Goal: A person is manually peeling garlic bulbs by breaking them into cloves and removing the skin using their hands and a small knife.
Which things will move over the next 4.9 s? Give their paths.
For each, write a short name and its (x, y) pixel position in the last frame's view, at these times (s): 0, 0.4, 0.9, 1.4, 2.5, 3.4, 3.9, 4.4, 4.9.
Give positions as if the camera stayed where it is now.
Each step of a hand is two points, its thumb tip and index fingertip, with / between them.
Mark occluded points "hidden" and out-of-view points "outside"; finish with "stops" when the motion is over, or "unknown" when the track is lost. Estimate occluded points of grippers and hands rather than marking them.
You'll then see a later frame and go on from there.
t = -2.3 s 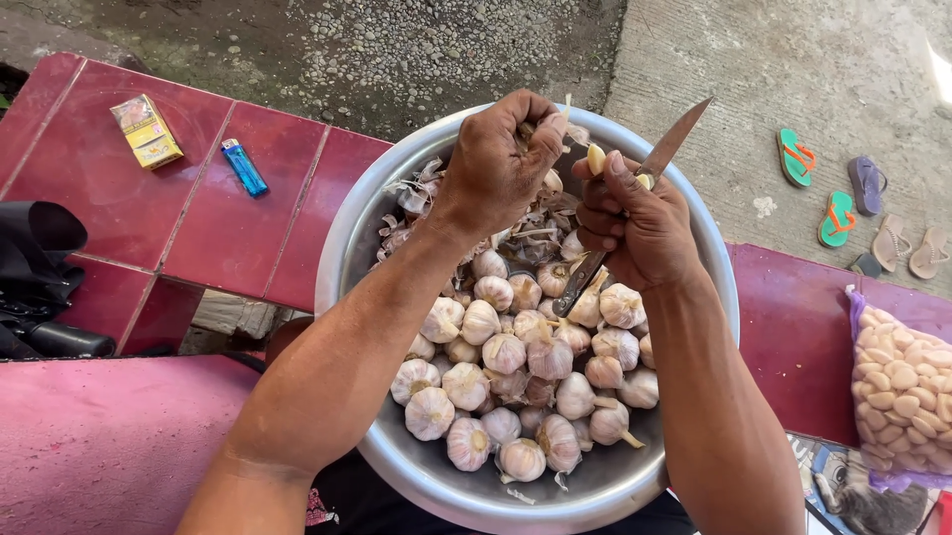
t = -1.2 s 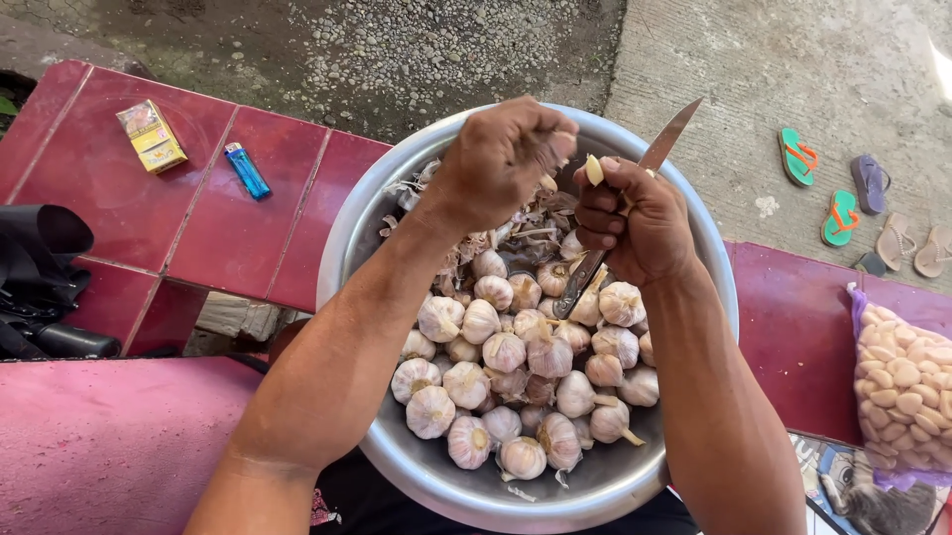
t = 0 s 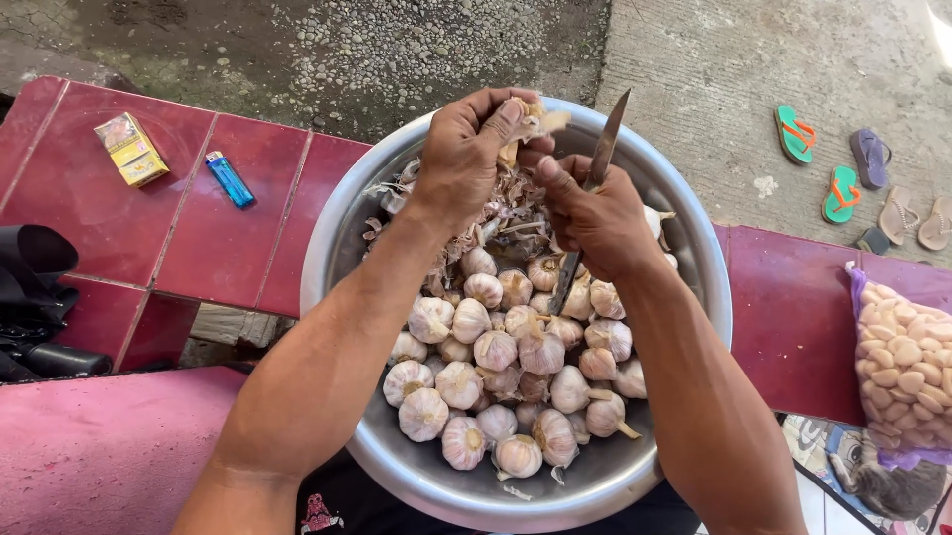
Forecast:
small metal knife: (589, 196) (581, 195) (606, 192) (598, 191) (602, 192) (598, 196) (606, 196) (629, 172) (611, 177)
partly broken garlic bulb: (528, 122) (558, 120) (489, 124) (544, 155) (558, 139) (560, 144) (542, 151) (552, 142) (541, 153)
handful of peeled garlic cloves: hidden hidden hidden hidden hidden hidden (598, 188) (611, 172) (593, 176)
left hand: (523, 108)/(542, 103) (539, 114)/(554, 98) (505, 115)/(504, 114) (556, 175)/(556, 151) (558, 157)/(557, 169) (557, 155)/(550, 160) (558, 159)/(569, 133) (553, 133)/(549, 141) (546, 141)/(553, 124)
right hand: (546, 162)/(546, 185) (535, 164)/(543, 187) (552, 160)/(582, 181) (550, 162)/(559, 182) (574, 134)/(567, 173) (575, 134)/(573, 176) (588, 130)/(575, 186) (567, 146)/(572, 137) (554, 158)/(550, 167)

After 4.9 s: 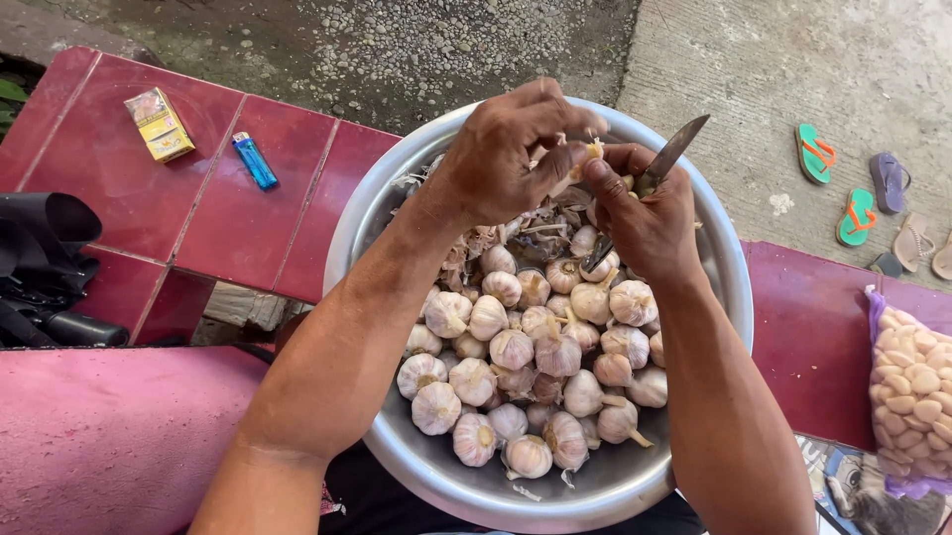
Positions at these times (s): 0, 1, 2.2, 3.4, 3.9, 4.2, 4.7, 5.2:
small metal knife: (646, 184) (651, 184) (664, 182) (646, 194) (656, 181) (690, 172) (655, 183) (632, 187)
partly broken garlic bulb: (577, 156) (590, 159) (585, 143) (599, 162) (590, 156) (556, 141) (561, 145) (570, 156)
left hand: (584, 144)/(593, 127) (576, 146)/(576, 150) (588, 125)/(588, 137) (599, 135)/(598, 153) (592, 139)/(589, 156) (561, 127)/(565, 141) (557, 154)/(572, 117) (577, 170)/(590, 155)
right hand: (590, 162)/(584, 171) (603, 162)/(604, 181) (631, 144)/(618, 122) (641, 148)/(633, 174) (629, 140)/(612, 149) (681, 122)/(662, 148) (609, 148)/(597, 157) (591, 152)/(587, 175)

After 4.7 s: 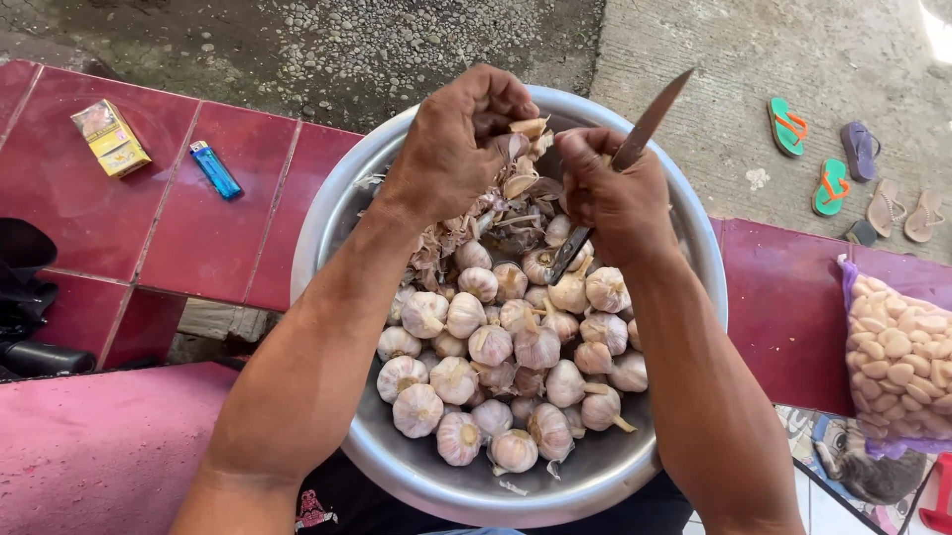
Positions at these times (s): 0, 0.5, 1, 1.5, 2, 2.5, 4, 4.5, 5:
small metal knife: (619, 169) (597, 175) (597, 180) (587, 183) (601, 177) (616, 174) (606, 181) (600, 177) (591, 182)
partly broken garlic bulb: (521, 137) (532, 148) (538, 152) (538, 130) (532, 141) (546, 157) (551, 144) (560, 141) (544, 146)
handful of peeled garlic cloves: hidden hidden (573, 184) (575, 186) (585, 170) (598, 168) (584, 190) (576, 189) (569, 196)
left hand: (518, 146)/(529, 107) (539, 161)/(550, 145) (547, 164)/(557, 145) (554, 148)/(549, 130) (548, 151)/(534, 142) (531, 153)/(539, 160) (525, 125)/(528, 135) (545, 145)/(539, 159) (509, 130)/(513, 137)
right hand: (570, 137)/(560, 146) (552, 141)/(551, 165) (560, 141)/(562, 160) (597, 134)/(538, 155) (534, 162)/(544, 133) (562, 160)/(551, 159) (569, 151)/(557, 165) (566, 147)/(550, 163) (555, 151)/(540, 172)

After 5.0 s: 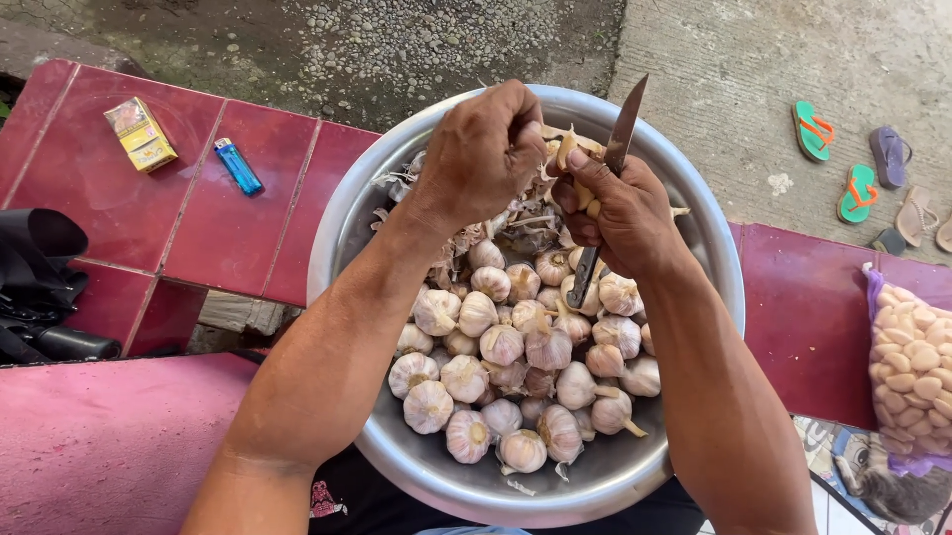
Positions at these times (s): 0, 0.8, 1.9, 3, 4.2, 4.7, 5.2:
small metal knife: (608, 184) (621, 174) outside hidden (701, 196) (645, 189) (613, 169)
partly broken garlic bulb: (562, 147) (575, 127) hidden hidden hidden hidden hidden
handful of peeled garlic cloves: (586, 198) (612, 165) outside hidden hidden hidden hidden
whole garlic bulb: hidden hidden hidden hidden (506, 253) (520, 162) (547, 130)
left hand: (527, 130)/(531, 138) (564, 121)/(561, 142) (545, 133)/(546, 121) (535, 186)/(549, 188) (492, 228)/(497, 254) (522, 174)/(547, 150) (546, 158)/(558, 109)
right hand: (574, 153)/(558, 174) (577, 144)/(579, 150) outside unknown

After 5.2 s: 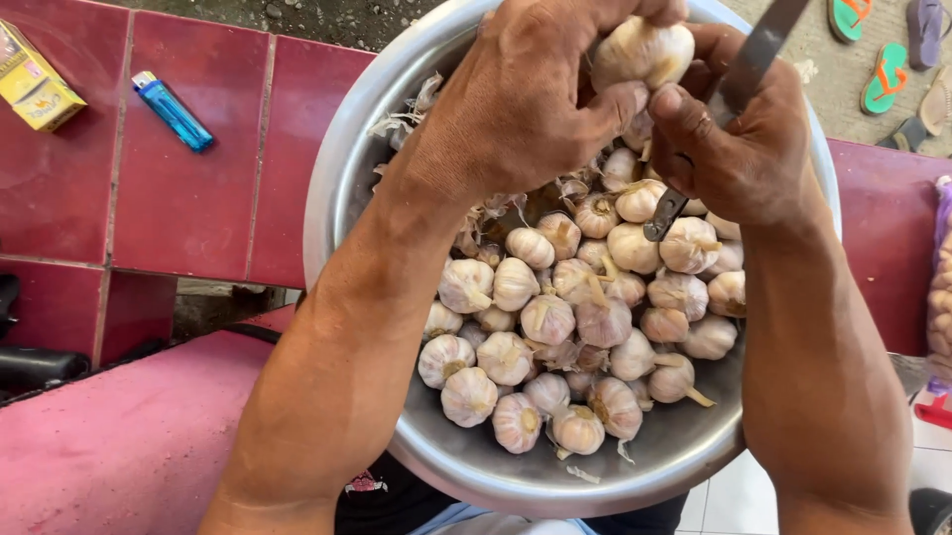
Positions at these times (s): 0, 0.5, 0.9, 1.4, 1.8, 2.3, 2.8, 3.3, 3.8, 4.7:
small metal knife: (726, 104) (759, 124) (790, 109) (804, 125) (790, 411) (665, 42) (667, 56) (673, 62) (680, 125) (711, 87)
whole garlic bulb: (643, 52) (727, 23) (767, 11) (694, 153) (678, 421) stops
single garlic clove: hidden hidden hidden hidden (594, 182) (624, 48) outside (667, 2) (648, 30) (656, 30)
left hand: (629, 93)/(657, 13) (521, 211)/(517, 226) (500, 233)/(508, 246) (581, 166)/(587, 174) (604, 191)/(604, 187) (645, 27)/outside (654, 30)/outside (682, 24)/(661, 20) (667, 55)/(669, 8) (679, 82)/(676, 33)
right hand: (663, 98)/(648, 55) (765, 13)/(751, 32) outside/(777, 15) (717, 156)/(723, 191) (673, 324)/(706, 362) (679, 60)/outside (666, 79)/outside (668, 72)/(651, 13) (676, 46)/(659, 44) (647, 59)/(650, 37)

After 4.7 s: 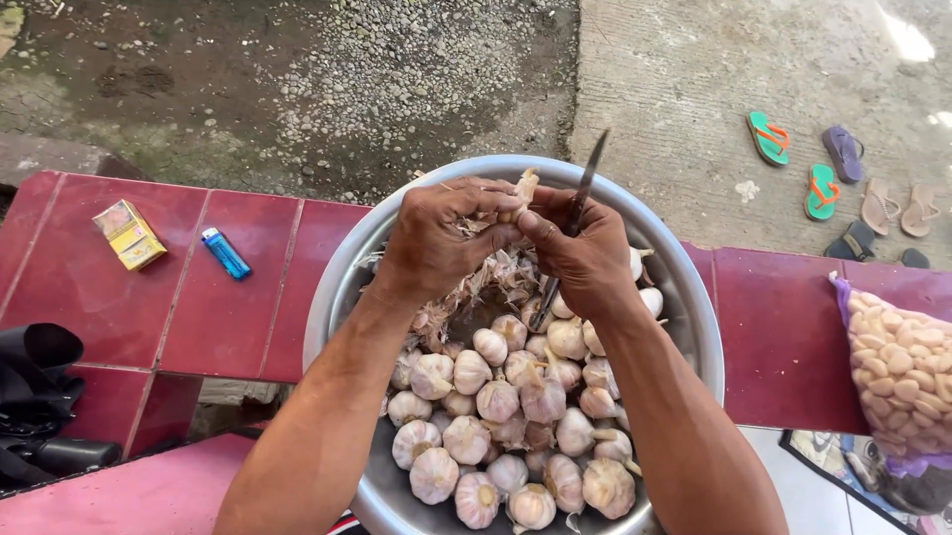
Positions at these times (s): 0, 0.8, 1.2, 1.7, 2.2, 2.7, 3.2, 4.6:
single garlic clove: (519, 199) (512, 214) (520, 206) (528, 201) (528, 209) (520, 224) (519, 223) (524, 217)
left hand: (525, 229)/(518, 204) (492, 218)/(498, 212) (504, 225)/(506, 221) (503, 203)/(515, 205) (511, 200)/(517, 211) (506, 202)/(510, 211) (505, 215)/(505, 211) (513, 215)/(510, 220)
right hand: (524, 213)/(530, 198) (521, 230)/(526, 211) (526, 224)/(537, 213) (530, 213)/(540, 200) (535, 210)/(530, 195) (510, 230)/(513, 206) (507, 238)/(522, 209) (533, 213)/(522, 218)

